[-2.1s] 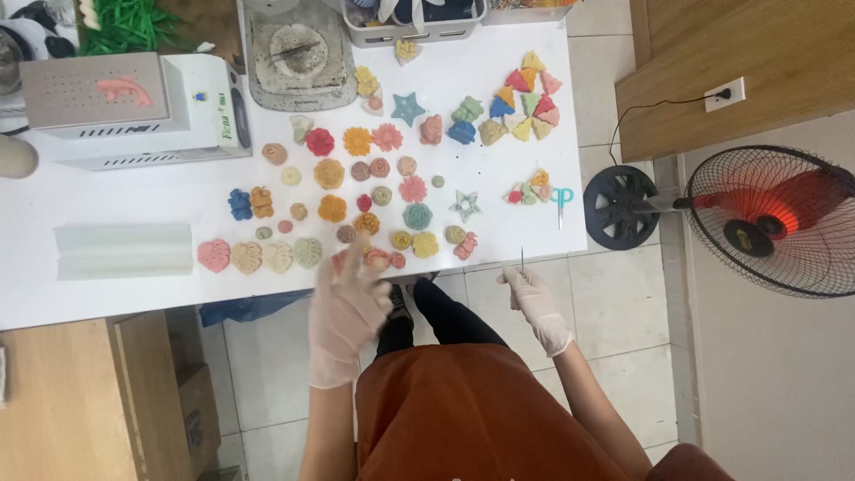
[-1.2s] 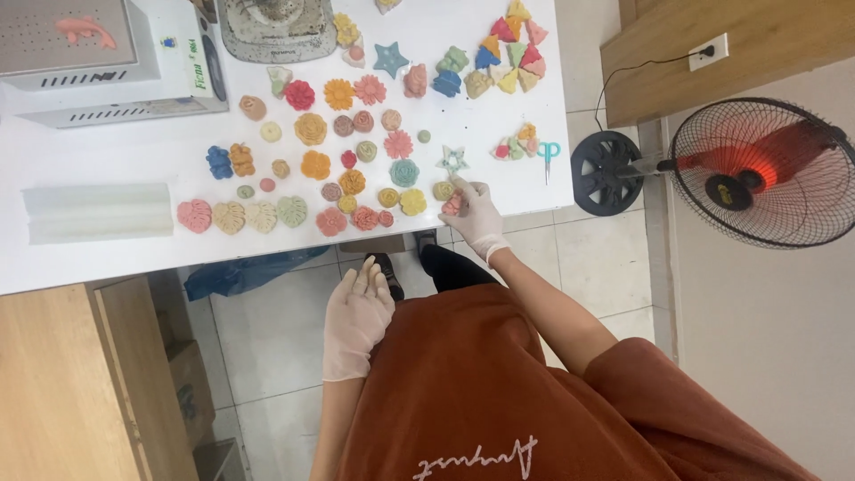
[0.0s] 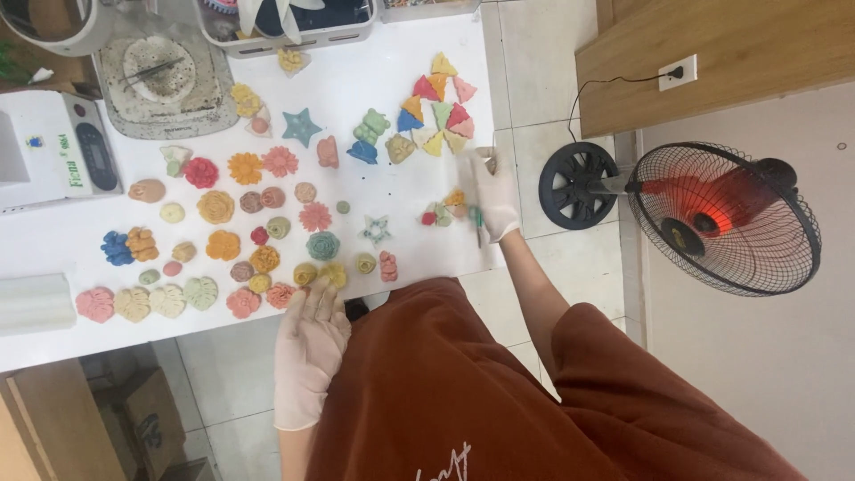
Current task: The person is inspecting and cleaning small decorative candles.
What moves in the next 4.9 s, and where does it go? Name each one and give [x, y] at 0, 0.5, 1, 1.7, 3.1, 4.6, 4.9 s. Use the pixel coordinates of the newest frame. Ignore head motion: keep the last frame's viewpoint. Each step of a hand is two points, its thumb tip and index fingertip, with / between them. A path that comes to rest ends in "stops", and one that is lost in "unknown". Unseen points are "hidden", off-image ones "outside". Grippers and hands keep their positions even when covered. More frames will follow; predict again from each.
wooden-handled awl: [434, 195] [461, 156] [387, 199] hidden [397, 191] stops
bunch of colorful tree-shaped candles: [438, 108] [438, 108] [438, 108] [452, 111] [439, 69] [432, 58] [432, 58]
left hand: [300, 294]/[321, 282] [370, 257]/[385, 256] [362, 243]/[377, 243] [437, 172]/[420, 94] [412, 98]/[384, 52] [385, 239]/[372, 219] [325, 275]/[319, 252]
right hand: [474, 157]/[474, 155] [461, 164]/[463, 161] [396, 204]/[386, 196] [447, 165]/[488, 98] [431, 107]/[491, 50] [453, 108]/[501, 68] [371, 178]/[379, 122]

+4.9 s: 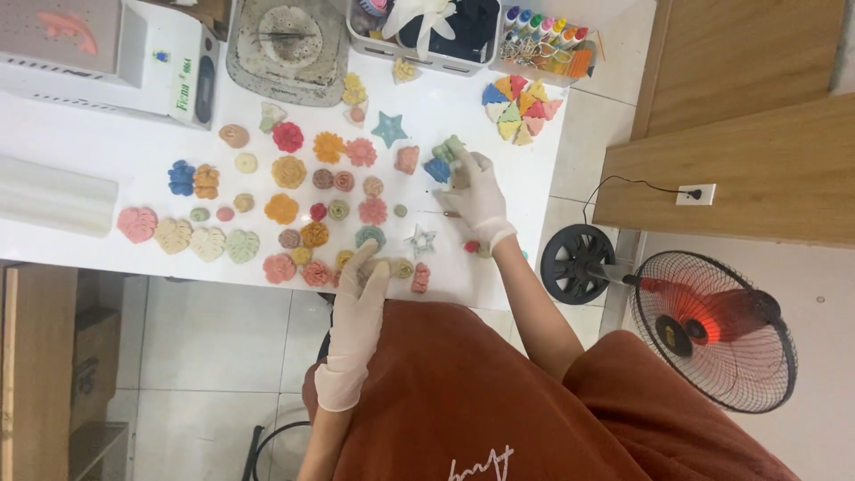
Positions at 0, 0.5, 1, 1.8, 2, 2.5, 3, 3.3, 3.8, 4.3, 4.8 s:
blue bear candle: [438, 168] [431, 171] [376, 257] [435, 241] [451, 234] [542, 151] [544, 133] stops
pink bear candle: [407, 159] [407, 159] [407, 159] [407, 159] [407, 159] [407, 159] [407, 159] [395, 158] [504, 171] [528, 171] [527, 169]
left hand: [383, 270]/[377, 246] [313, 313]/[314, 289] [382, 293]/[363, 238] [402, 219]/[437, 227] [422, 213]/[455, 224] [384, 253]/[396, 253] [376, 264]/[390, 262] [376, 265]/[393, 263] [357, 272]/[375, 272] [373, 254]/[385, 255] [370, 259]/[381, 261]
right hand: [436, 191]/[460, 143] [422, 188]/[433, 152] [385, 251]/[387, 235] [422, 270]/[457, 192] [437, 259]/[472, 184] [526, 163]/[564, 121] [499, 154]/[536, 113] [385, 176]/[400, 130] [523, 170]/[500, 159] [522, 176]/[530, 171] [532, 174]/[550, 174]

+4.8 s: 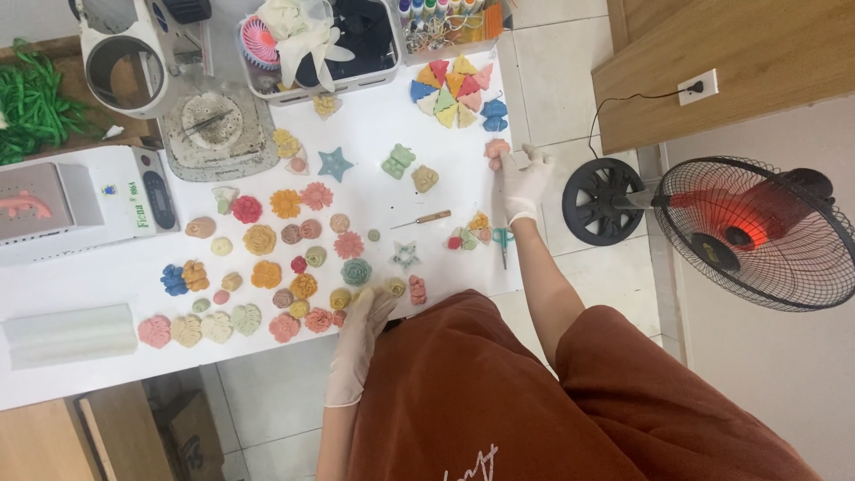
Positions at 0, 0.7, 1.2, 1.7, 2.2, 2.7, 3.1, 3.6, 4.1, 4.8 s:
small teal scissors: [504, 243] [504, 243] [504, 243] [504, 243] [504, 243] [504, 243] [504, 243] [502, 251] [385, 195] [376, 196]
tan molded candle: [425, 178] [425, 178] [469, 142] stops
green bear candle: [397, 162] [397, 162] [397, 162] [398, 160] [424, 157] [473, 178] stops
left hand: [367, 292]/[383, 288] [369, 294]/[386, 290] [371, 294]/[387, 292] [373, 296]/[386, 290] [367, 301]/[373, 295] [360, 301]/[365, 293] [357, 315]/[365, 303] [358, 324]/[369, 315] [349, 338]/[361, 327] [434, 286]/[418, 266]
right hand: [505, 155]/[524, 147] [417, 187]/[450, 150] [455, 156]/[474, 128] [392, 183]/[409, 137] [421, 167]/[414, 149] [473, 190]/[464, 166] [478, 190]/[483, 161] [499, 246]/[512, 237] [401, 190]/[397, 187] [491, 244]/[481, 191]

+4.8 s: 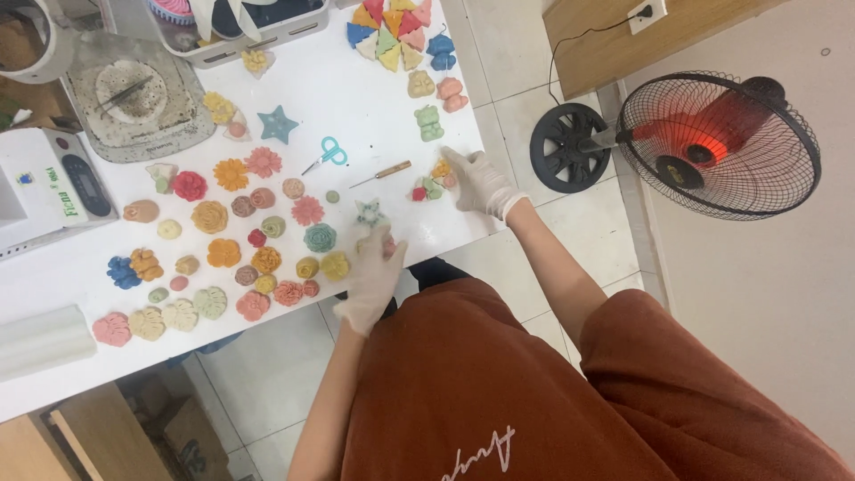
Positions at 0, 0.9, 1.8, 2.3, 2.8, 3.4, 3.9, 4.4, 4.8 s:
bunch of mini colorful candles: [434, 182] [462, 191] [452, 203] [445, 212] stops
yellow flower-topped candle: [256, 60] [256, 60] [256, 60] [293, 71] [160, 217] [175, 236] [140, 237] [113, 210] [94, 217]
left hand: [404, 245]/[387, 228] [442, 211]/[443, 178] [380, 289]/[356, 260] [279, 359]/[254, 338] [196, 194]/[224, 169] [163, 188]/[193, 174] [184, 180]/[205, 156] [160, 171]/[180, 150] [131, 179]/[146, 149]
right hand: [460, 199]/[444, 146] [466, 198]/[454, 171] [300, 155]/[300, 113] [285, 80]/[315, 61] [200, 249]/[158, 185] [177, 256]/[120, 257] [181, 238]/[156, 215] [182, 226]/[162, 210] [169, 254]/[161, 179]

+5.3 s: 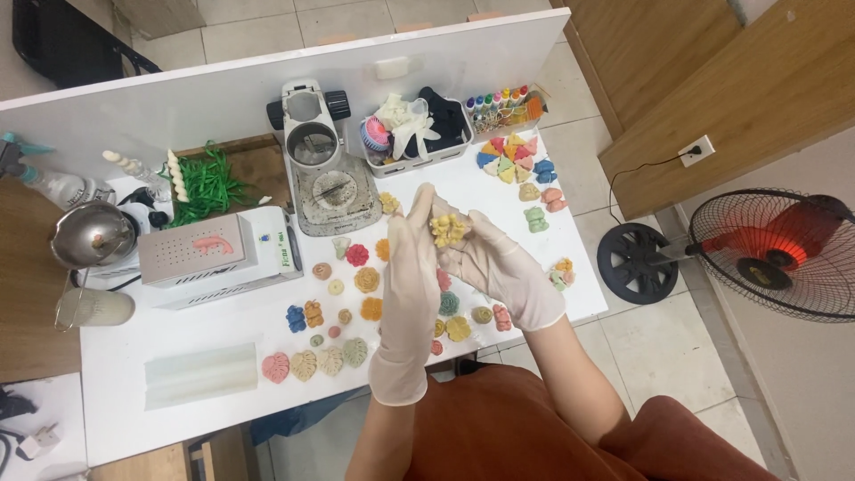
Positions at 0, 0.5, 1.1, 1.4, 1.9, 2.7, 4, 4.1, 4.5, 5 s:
yellow flower-topped candle: [448, 230] [455, 221] [455, 230] [457, 217] [469, 241] [472, 241] [459, 254] [455, 252] [452, 253] [468, 259]
left hand: [392, 225]/[428, 191] [438, 234]/[416, 195] [444, 241]/[432, 216] [446, 237]/[438, 212] [469, 268]/[441, 224] [470, 273]/[458, 247] [452, 291]/[428, 245] [444, 284]/[427, 239] [456, 285]/[429, 246] [445, 308]/[452, 272]
right hand: [473, 213]/[437, 209] [478, 213]/[452, 215] [464, 253]/[468, 212] [462, 256]/[483, 200] [477, 263]/[481, 216] [461, 262]/[484, 229] [468, 278]/[479, 225] [473, 279]/[472, 230] [473, 278]/[468, 241] [472, 296]/[491, 244]

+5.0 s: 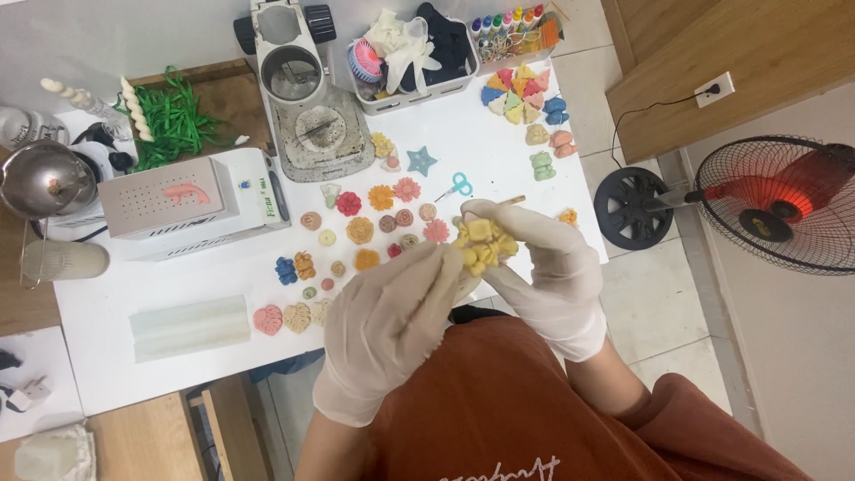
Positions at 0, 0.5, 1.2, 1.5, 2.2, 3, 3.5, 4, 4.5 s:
yellow flower-topped candle: [484, 246] [480, 260] [467, 226] [477, 241] [470, 239] [486, 256] [474, 249] [484, 267] [491, 282]
left hand: [445, 285]/[457, 250] [457, 270]/[452, 253] [469, 257]/[447, 208] [470, 263]/[450, 229] [463, 261]/[443, 204] [474, 289]/[465, 233] [456, 265]/[440, 210] [486, 298]/[467, 244] [486, 308]/[469, 267]
right hand: [475, 270]/[503, 217] [470, 285]/[494, 222] [478, 245]/[483, 203] [473, 258]/[490, 217] [478, 268]/[492, 226] [476, 268]/[493, 220] [471, 269]/[485, 219] [477, 283]/[495, 247] [491, 291]/[511, 262]

